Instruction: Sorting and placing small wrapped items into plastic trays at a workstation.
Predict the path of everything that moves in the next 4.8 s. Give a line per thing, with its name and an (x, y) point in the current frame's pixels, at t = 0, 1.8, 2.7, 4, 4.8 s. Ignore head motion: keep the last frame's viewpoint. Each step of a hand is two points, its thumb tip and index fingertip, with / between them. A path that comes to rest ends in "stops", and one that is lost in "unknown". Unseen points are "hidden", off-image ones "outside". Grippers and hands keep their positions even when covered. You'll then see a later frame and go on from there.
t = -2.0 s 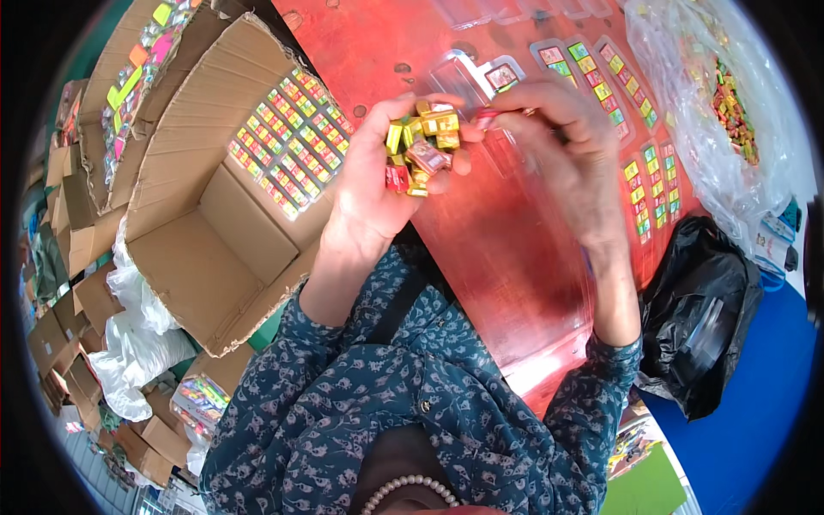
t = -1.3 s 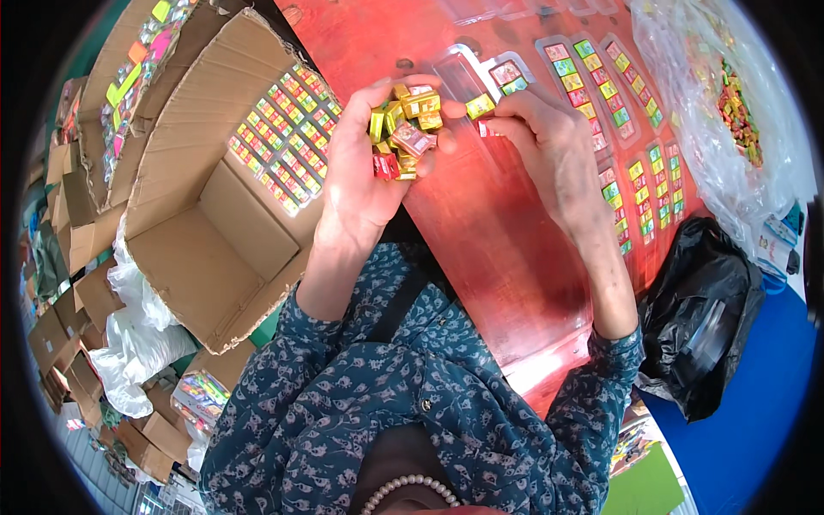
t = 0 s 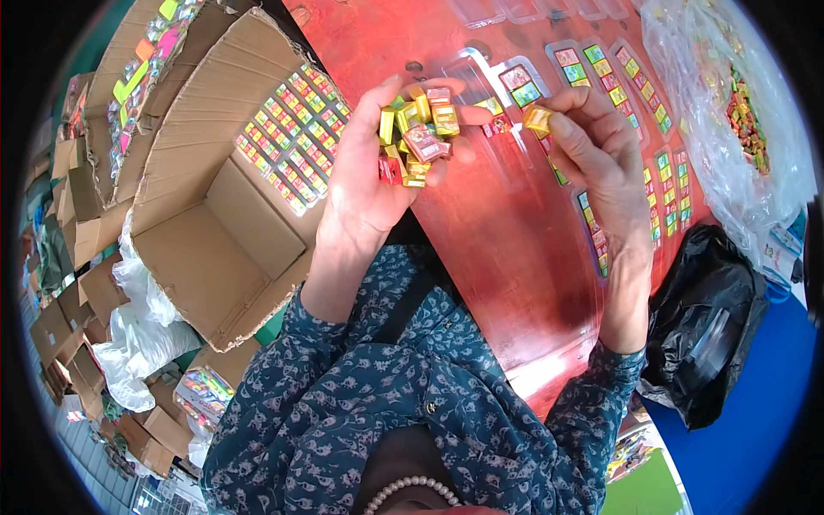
handful of wrapped candies: (417, 134) (431, 148) (430, 148) (443, 158) (440, 148)
yellow wrapped candy: (538, 120) (584, 174) (533, 145) hidden (509, 132)
red wrapped candy: (389, 170) (527, 143) (458, 124) (483, 131) (519, 150)
left hand: (391, 79)/(457, 84) (407, 86)/(464, 101) (409, 88)/(468, 103) (426, 92)/(477, 118) (418, 88)/(477, 108)
right hand: (552, 116)/(545, 112) (540, 152)/(540, 135) (550, 130)/(527, 125) (495, 138)/(490, 113) (524, 175)/(526, 159)

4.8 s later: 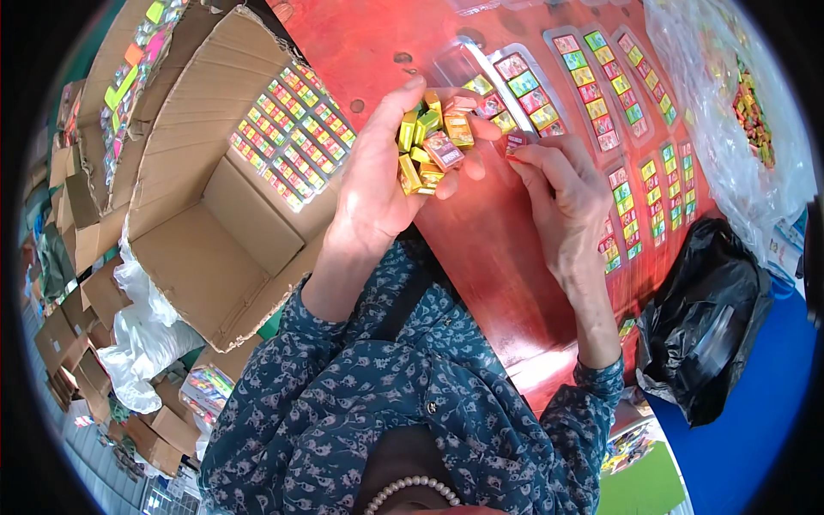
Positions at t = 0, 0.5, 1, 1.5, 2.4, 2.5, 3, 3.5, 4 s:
handful of wrapped candies: (433, 142) (430, 142) (435, 143) (436, 145) (437, 144) (435, 144) (439, 162) (421, 146) (415, 132)
red wrapped candy: (516, 142) (507, 161) (508, 150) (508, 151) (504, 142) stops
yellow wrapped candy: hidden hidden hidden hidden hidden hidden (460, 140) (537, 136) (514, 174)
left hand: (407, 80)/(470, 98) (407, 80)/(467, 99) (414, 78)/(473, 103) (417, 80)/(470, 107) (418, 80)/(476, 105) (415, 79)/(475, 105) (427, 88)/(475, 116) (404, 78)/(468, 94) (401, 72)/(451, 81)
right hand: (522, 168)/(523, 151) (516, 181)/(519, 155) (508, 174)/(521, 166) (506, 168)/(518, 144) (510, 156)/(521, 149) (513, 154)/(525, 146) (463, 155)/(467, 128) (546, 139)/(549, 131) (522, 166)/(533, 157)

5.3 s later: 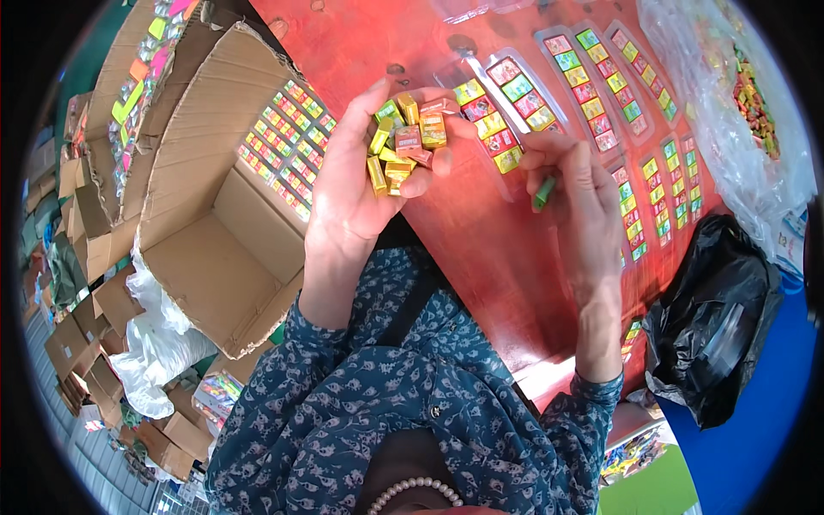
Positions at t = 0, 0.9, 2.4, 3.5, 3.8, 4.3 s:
handful of wrapped candies: (404, 142) (394, 131) (400, 130) (412, 155) (421, 157) (431, 154)
green wrapped candy: (543, 193) (456, 71) (466, 75) stops
green wrapped candy: (388, 113) (370, 101) (379, 103) (467, 98) (515, 169) (513, 164)
left hand: (375, 78)/(441, 93) (351, 74)/(424, 84) (359, 70)/(433, 84) (377, 89)/(443, 109) (408, 96)/(460, 108) (418, 99)/(465, 109)
right hand: (573, 143)/(532, 147) (474, 73)/(477, 53) (533, 164)/(544, 142) (471, 117)/(472, 103) (531, 169)/(543, 164) (506, 183)/(522, 178)

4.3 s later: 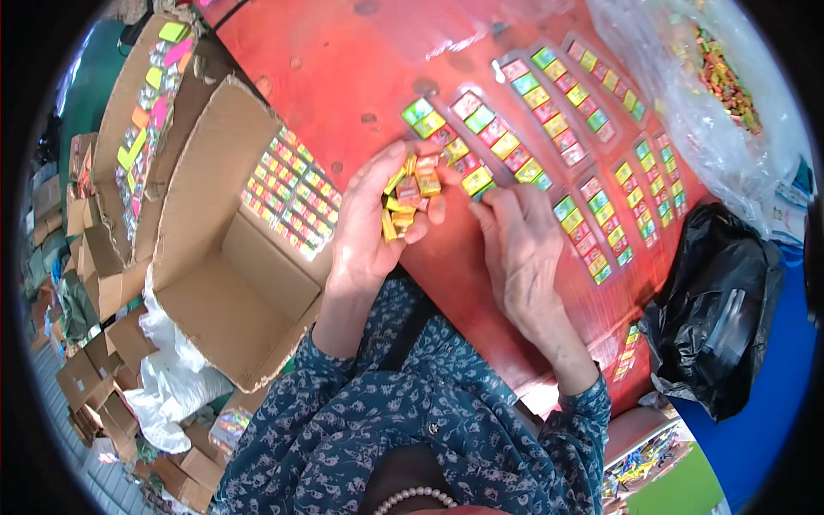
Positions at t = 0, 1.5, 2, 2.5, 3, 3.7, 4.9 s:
handful of wrapped candies: (408, 194) outside outside outside outside outside outside
clear plastic bag of candies: (711, 97) (711, 97) (711, 97) (711, 97) (711, 97) (711, 97) (694, 74)
green wrapped candy: (484, 193) (501, 209) stops
left hand: (391, 146)/(434, 149) outside outside outside outside outside outside
right hand: (482, 211)/(494, 205) outside outside outside outside outside (647, 45)/(654, 17)

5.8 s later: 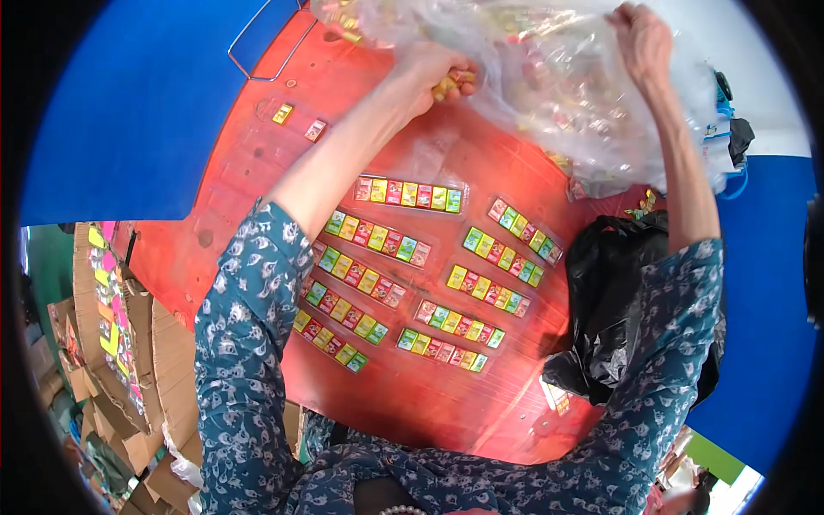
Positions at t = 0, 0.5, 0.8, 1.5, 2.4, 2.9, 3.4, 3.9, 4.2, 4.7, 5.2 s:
handful of wrapped candies: (452, 85) (427, 113) (423, 120) (405, 119) (494, 78) (477, 82) (471, 112) (305, 288) (265, 315) (241, 323) (237, 322)
clear plastic bag of candies: (566, 84) (552, 89) (540, 92) (506, 114) stops
left hand: (473, 62)/(475, 71) (439, 91)/(446, 96) (436, 98)/(443, 104) (425, 90)/(435, 98) (470, 35)/(499, 38) (467, 47)/(494, 54) (463, 73)/(489, 86) (284, 252)/(313, 250) (240, 290)/(259, 284) (220, 297)/(236, 289) (217, 298)/(231, 291)
right hand: (599, 50)/(603, 41) (555, 106)/(555, 104) (518, 151)/(511, 141) (509, 80)/(501, 56) (493, 54)/(485, 30) (561, 55)/(552, 55) (520, 105)/(522, 104) (484, 115)/(483, 108) (364, 151)/(363, 144) (345, 143)/(343, 134) (332, 139)/(331, 134)

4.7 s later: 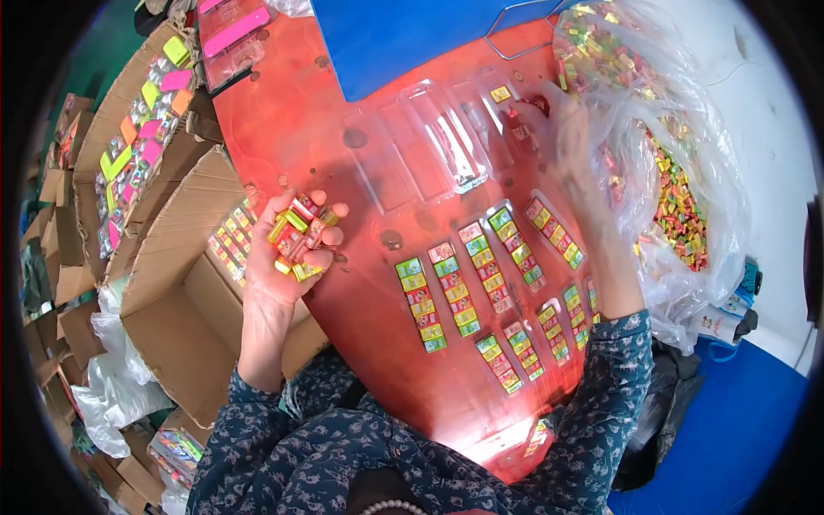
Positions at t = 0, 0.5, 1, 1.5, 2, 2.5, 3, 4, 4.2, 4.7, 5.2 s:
clear plastic tray: (511, 113) (511, 113) (511, 113) (511, 113) (511, 113) (511, 113) (511, 113) (521, 101) (521, 103) (528, 101) (531, 101)
yellow wrapped candy: (500, 94) (500, 94) (500, 94) (500, 94) (500, 94) (500, 94) (500, 94) (505, 82) (501, 84) (512, 84) (523, 93)
red wrapped candy: (512, 113) (500, 105) (500, 98) (495, 89) (495, 89) (495, 89) (495, 89) (507, 93) (505, 93) (516, 93) hidden
pink wrapped candy: (520, 133) (520, 133) (520, 133) (520, 133) (520, 133) (522, 118) (514, 99) (521, 108) (520, 108) (528, 105) hidden
right hand: (524, 108)/(527, 98) (514, 96)/(514, 89) (514, 106)/(518, 99) (522, 96)/(523, 86) (546, 93)/(538, 88) (536, 115)/(535, 111) (532, 93)/(530, 92) (517, 68)/(512, 56) (507, 59)/(504, 51) (499, 63)/(501, 55) (509, 72)/(509, 63)

